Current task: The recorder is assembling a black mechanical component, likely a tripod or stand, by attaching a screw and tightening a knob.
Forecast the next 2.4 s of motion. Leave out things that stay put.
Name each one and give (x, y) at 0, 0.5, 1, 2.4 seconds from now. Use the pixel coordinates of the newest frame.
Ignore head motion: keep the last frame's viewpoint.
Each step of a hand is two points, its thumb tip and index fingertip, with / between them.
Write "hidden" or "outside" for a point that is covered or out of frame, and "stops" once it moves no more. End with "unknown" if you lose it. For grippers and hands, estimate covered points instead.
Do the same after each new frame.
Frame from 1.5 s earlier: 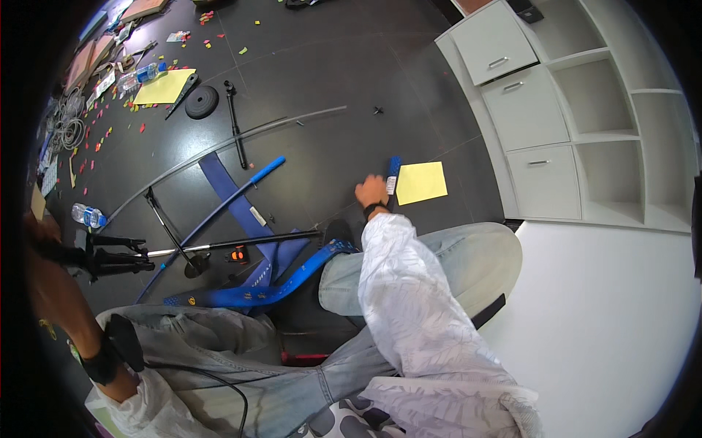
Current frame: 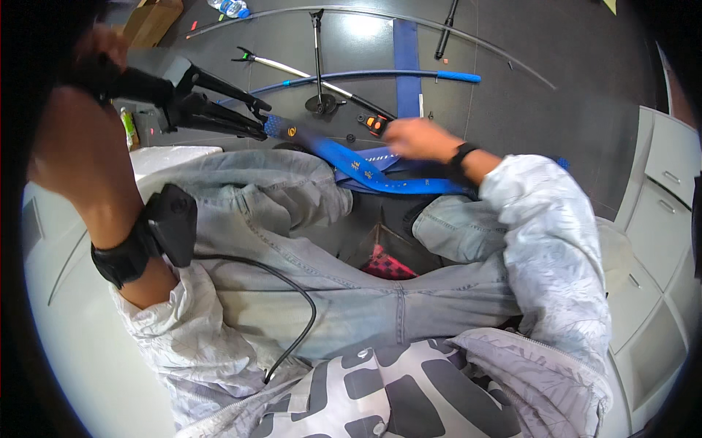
black folding tripod stand: hidden hidden (148, 163) (121, 87)
blue fabric rod sleeves: (378, 170) (405, 109) (579, 58) (270, 240)
right hand: (401, 151)/(396, 137) (412, 87)/(408, 91) (575, 44)/(564, 30) outside

